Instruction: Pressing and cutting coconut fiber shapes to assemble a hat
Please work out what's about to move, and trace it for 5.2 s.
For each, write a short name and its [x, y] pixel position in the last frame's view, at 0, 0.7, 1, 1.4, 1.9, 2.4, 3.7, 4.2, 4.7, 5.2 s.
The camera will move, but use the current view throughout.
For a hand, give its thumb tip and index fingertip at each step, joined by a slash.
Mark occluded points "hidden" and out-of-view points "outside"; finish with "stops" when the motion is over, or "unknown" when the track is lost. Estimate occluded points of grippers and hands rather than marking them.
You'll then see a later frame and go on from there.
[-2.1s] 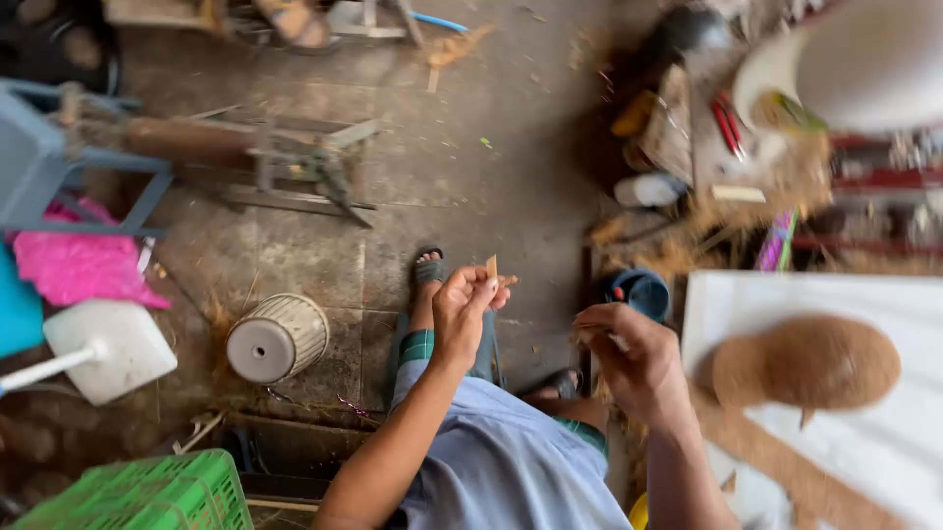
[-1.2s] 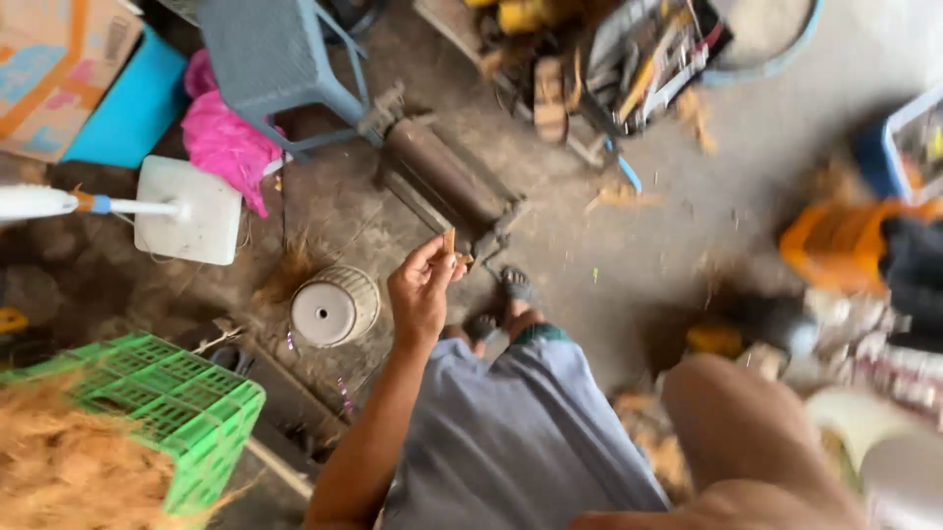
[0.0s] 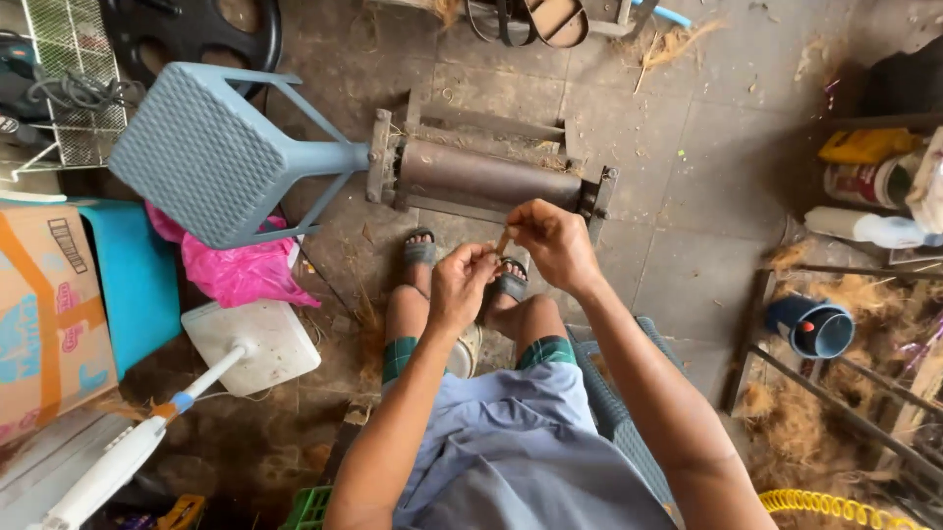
straight coconut fiber strip: [502, 241] [477, 241] [475, 240] [483, 261] [516, 264] [520, 274] [496, 294] [501, 285] [506, 247] [513, 234]
L-shaped coconut fiber piece: hidden [472, 256] [471, 254] [475, 275] [482, 267] [470, 221] [469, 234] stops
hand-cranked metal roller press: [489, 177] [489, 177] [489, 177] [489, 177] [489, 177] [489, 177] [489, 177] [489, 177] [489, 177] [469, 183]
left hand: [493, 257]/[494, 257] [468, 249]/[470, 252] [468, 250]/[469, 254] [476, 273]/[478, 275] [478, 270]/[483, 268] [472, 227]/[467, 224] [478, 274]/[475, 263] [487, 281]/[488, 272] [506, 259]/[499, 245] [514, 240]/[501, 228]
right hand: [508, 237]/[507, 226] [567, 224]/[585, 207] [563, 225]/[579, 195] [549, 259]/[564, 244] [508, 269]/[509, 268] [519, 275]/[519, 276] [494, 294]/[490, 296] [500, 285]/[499, 288] [569, 275]/[573, 266] [551, 263]/[560, 257]

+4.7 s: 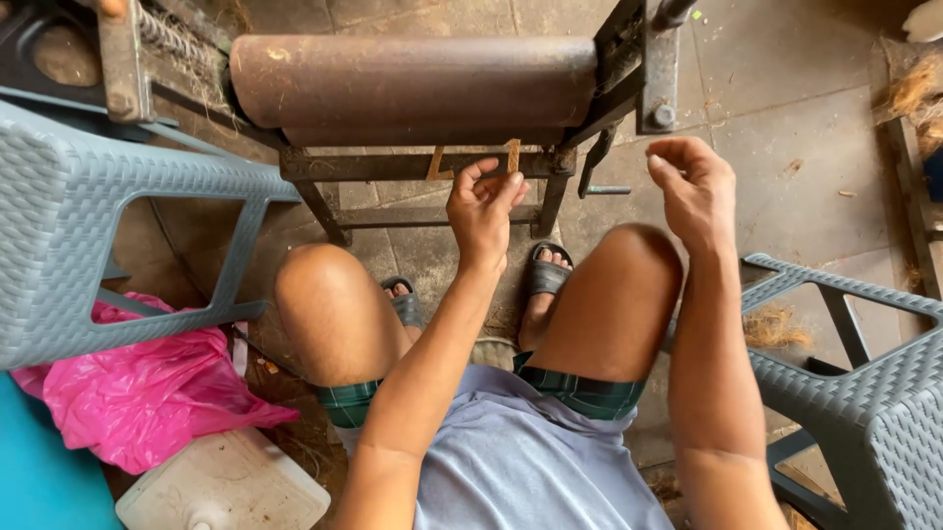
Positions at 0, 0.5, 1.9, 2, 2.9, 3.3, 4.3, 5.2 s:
straight coconut fiber strip: [513, 156] [517, 136] hidden hidden hidden [515, 128] stops
left hand: [520, 176]/[499, 163] [523, 145]/[491, 138] [536, 23]/[475, 52] [534, 14]/[471, 53] [513, 31]/[476, 41] [499, 6]/[462, 39] [495, 29]/[473, 46] [476, 19]/[465, 59]
right hand: [646, 164]/[647, 143] [593, 209]/[603, 192] [625, 205]/[623, 228] [625, 204]/[623, 227] [636, 227]/[636, 238] [607, 202]/[606, 208] [631, 221]/[629, 240] [606, 203]/[608, 219]

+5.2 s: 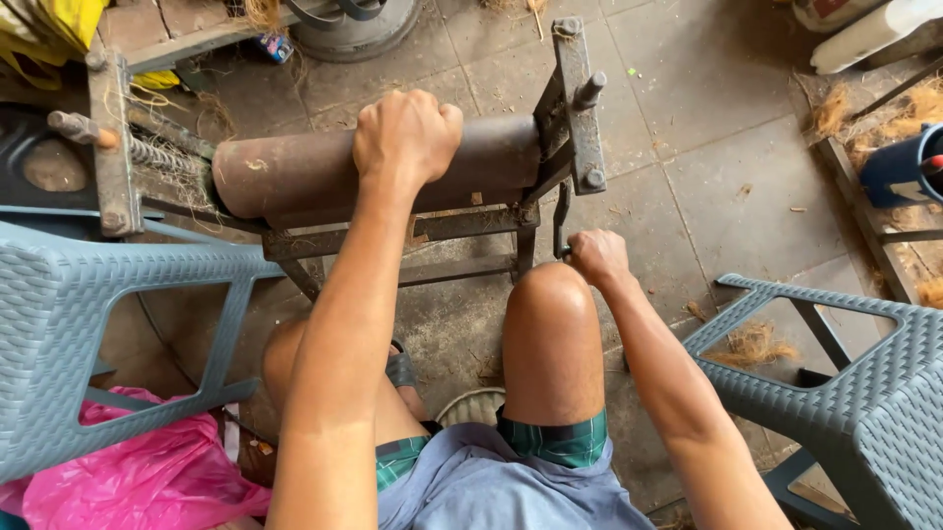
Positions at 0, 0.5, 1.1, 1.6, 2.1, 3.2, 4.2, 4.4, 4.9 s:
straight coconut fiber strip: [476, 197] hidden hidden hidden hidden [474, 224] [509, 267] [564, 296] outside
left hand: [430, 113]/[425, 147] [445, 114]/[430, 132] [447, 142]/[432, 143] [438, 135]/[426, 141] [422, 114]/[422, 140] [476, 241]/[473, 227] [486, 265]/[489, 263] [543, 287]/[544, 280] [571, 294]/[568, 279]
right hand: [576, 250]/[580, 264] [579, 263]/[583, 265] [604, 279]/[608, 277] [612, 263]/[620, 261] [594, 266]/[590, 277] [561, 239]/[564, 238] [589, 255]/[584, 236] [583, 296]/[580, 286] outside

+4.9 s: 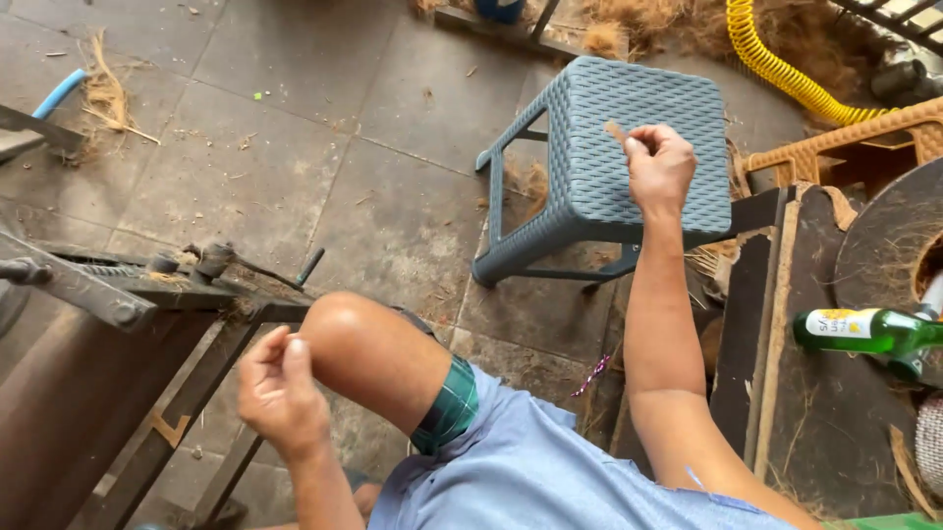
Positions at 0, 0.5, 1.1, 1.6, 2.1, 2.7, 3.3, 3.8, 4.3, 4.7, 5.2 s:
straight coconut fiber strip: [617, 132] [619, 158] [619, 158] [619, 158] [619, 158] [619, 158] [619, 158] [619, 158] [619, 158] [619, 158] hidden
L-shaped coconut fiber piece: [169, 430] [169, 430] [181, 415] [202, 426] [192, 371] [176, 360] [179, 357] [202, 372] [209, 366] [189, 351] [192, 346]
hand-cranked metal roller press: [74, 390] [74, 390] [74, 390] [74, 390] [74, 390] [74, 390] [109, 395] [42, 442] stops
left hand: [291, 345]/[278, 336] [186, 438]/[162, 452] [198, 434]/[182, 429] [199, 440]/[204, 433] [206, 377]/[209, 375] [182, 362]/[182, 359] [175, 358]/[179, 362] [209, 384]/[211, 381] [217, 379]/[210, 386] [184, 359]/[189, 367] [190, 351]/[193, 359]
right hand: [630, 139]/[628, 137] [394, 284]/[382, 279] [266, 416]/[254, 416] [232, 414]/[210, 404] [222, 373]/[225, 367] [347, 275]/[318, 259] [334, 295]/[339, 277] [231, 366]/[220, 346] [223, 343]/[221, 332] [350, 263]/[329, 252] [347, 285]/[346, 271]

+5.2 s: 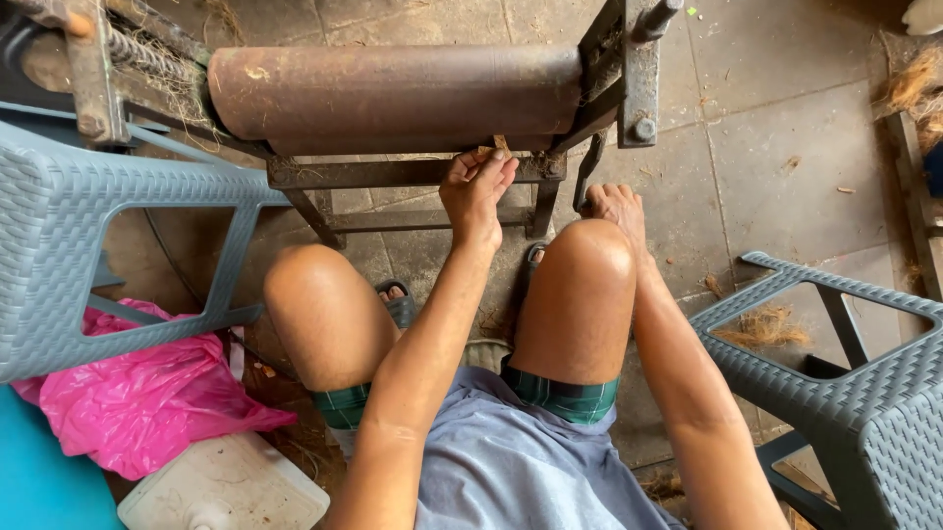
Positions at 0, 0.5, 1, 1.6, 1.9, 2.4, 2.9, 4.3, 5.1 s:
left hand: [505, 150]/[492, 154] [505, 145]/[491, 150] [494, 71]/[467, 45] [480, 29]/[449, 54] [475, 162]/[450, 165] [495, 152]/[472, 157] [495, 148]/[472, 153] [516, 67]/[473, 45] [509, 32]/[473, 57]
right hand: [582, 219]/[595, 210] [589, 226]/[601, 227] [627, 226]/[632, 235] [611, 226]/[611, 230] [590, 222]/[600, 222] [587, 212]/[597, 211] [588, 224]/[601, 223] [632, 230]/[634, 234] [619, 244]/[620, 241]

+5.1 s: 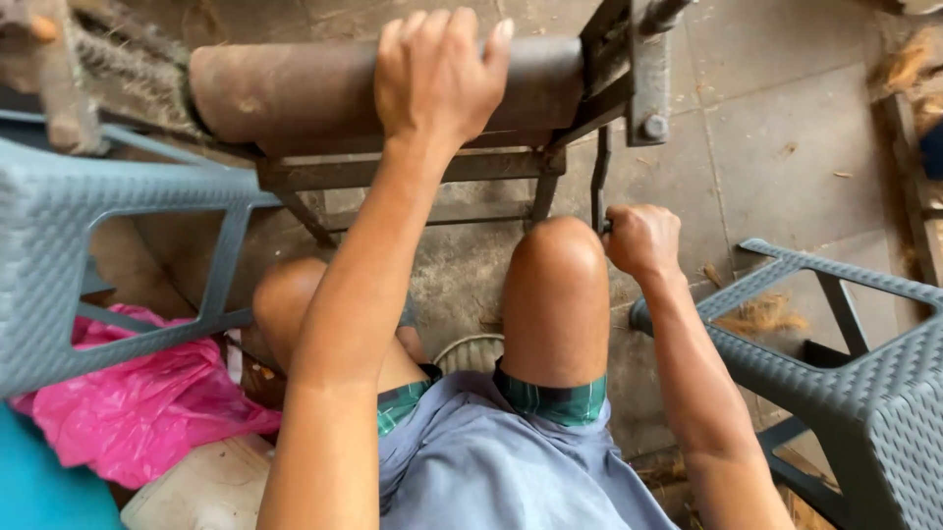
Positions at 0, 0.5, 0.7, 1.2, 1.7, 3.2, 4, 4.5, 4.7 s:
hand-cranked metal roller press: [387, 97] [380, 88] [384, 96] [384, 103] [388, 98] [384, 106] [386, 114] outside outside
left hand: [505, 32]/[467, 58] [494, 24]/[460, 50] [491, 40]/[463, 60] [505, 78]/[468, 51] [478, 28]/[452, 67] [467, 32]/[451, 76] [514, 37]/[467, 51] [528, 10]/outside [529, 10]/outside
right hand: [619, 242]/[620, 239] [613, 232]/[612, 235] [621, 230]/[616, 238] [655, 204]/[649, 215] [603, 229]/[601, 230] [589, 212]/[589, 214] [653, 95]/[646, 58] outside outside

